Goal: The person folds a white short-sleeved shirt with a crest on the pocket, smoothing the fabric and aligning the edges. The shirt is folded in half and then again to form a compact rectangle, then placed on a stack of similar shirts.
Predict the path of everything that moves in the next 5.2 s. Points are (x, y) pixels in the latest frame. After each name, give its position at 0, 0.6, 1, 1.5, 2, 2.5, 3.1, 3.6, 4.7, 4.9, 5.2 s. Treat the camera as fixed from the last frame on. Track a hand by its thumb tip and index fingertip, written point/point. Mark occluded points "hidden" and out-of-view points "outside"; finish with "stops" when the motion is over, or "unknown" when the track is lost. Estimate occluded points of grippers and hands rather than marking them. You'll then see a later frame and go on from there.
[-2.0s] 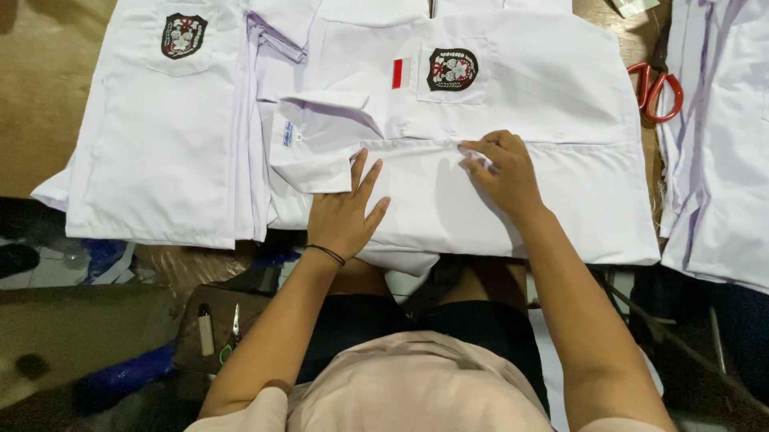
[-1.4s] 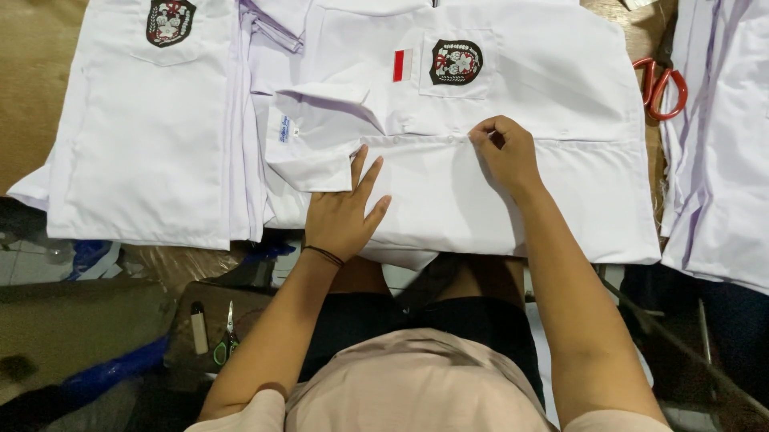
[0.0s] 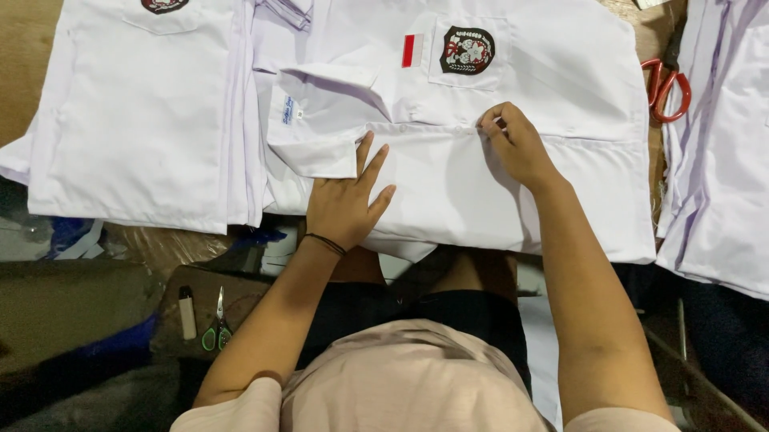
right hand: (486, 122)/(485, 126) (474, 127)/(479, 131) (472, 134)/(473, 131) (479, 123)/(483, 128) (437, 180)/(434, 163) (519, 190)/(531, 158) (525, 188)/(546, 151) (521, 204)/(539, 164) (494, 196)/(505, 163) (544, 194)/(558, 161) (596, 196)/(614, 166)

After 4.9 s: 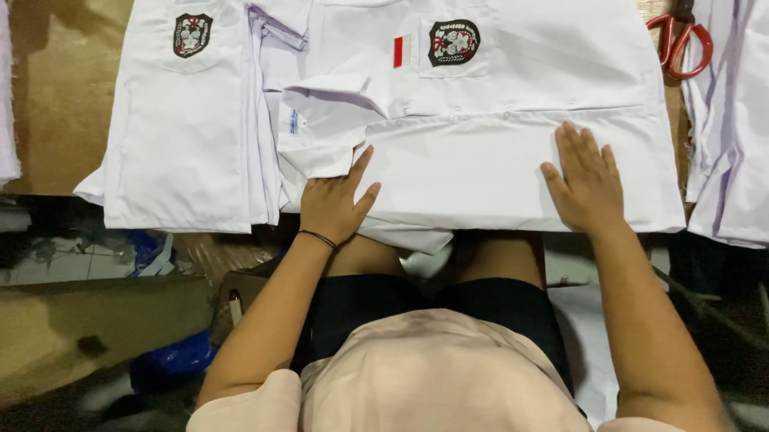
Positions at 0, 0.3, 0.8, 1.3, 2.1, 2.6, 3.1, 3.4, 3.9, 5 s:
left hand: (375, 186)/(367, 149) (375, 185)/(369, 148) (439, 176)/(447, 145) (441, 172)/(430, 139) (377, 170)/(369, 139) (448, 169)/(444, 136) (385, 182)/(382, 148) (380, 182)/(384, 158) (320, 144)/(327, 138) (324, 55)/(303, 72)
right hand: (546, 164)/(560, 130) (606, 160)/(626, 129) (436, 177)/(436, 144) (473, 161)/(478, 132) (595, 138)/(612, 116) (460, 163)/(463, 133) (602, 148)/(616, 116) (600, 145)/(616, 116) (580, 142)/(588, 116) (644, 88)/(647, 92)

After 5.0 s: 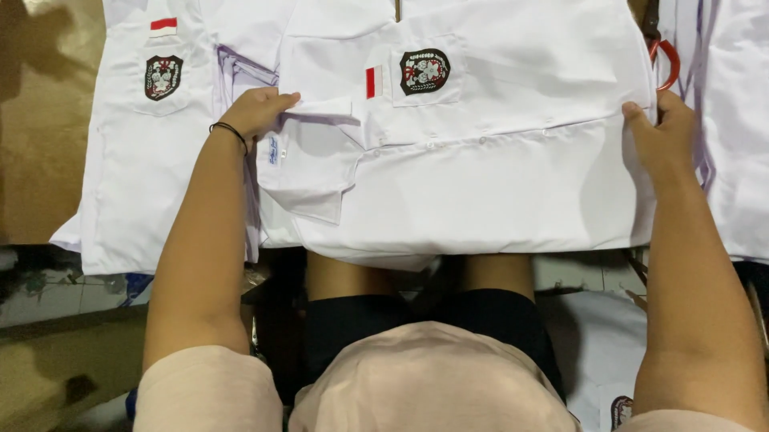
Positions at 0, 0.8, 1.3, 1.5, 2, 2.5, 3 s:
white short-sleeved shirt with pocket crest: (449, 139) (446, 71) (440, 49) stops
left hand: (297, 91)/(276, 109) (280, 32)/(276, 21) (371, 132)/(381, 118) (374, 168)/(373, 141) (367, 170)/(337, 137) (381, 123)/(391, 106) (384, 132)/(392, 107)
right hand: (631, 107)/(634, 111) (648, 49)/(663, 64) (441, 149)/(435, 124) (375, 167)/(372, 139) (399, 173)/(412, 137) (359, 190)/(362, 149) (363, 243)/(346, 204)

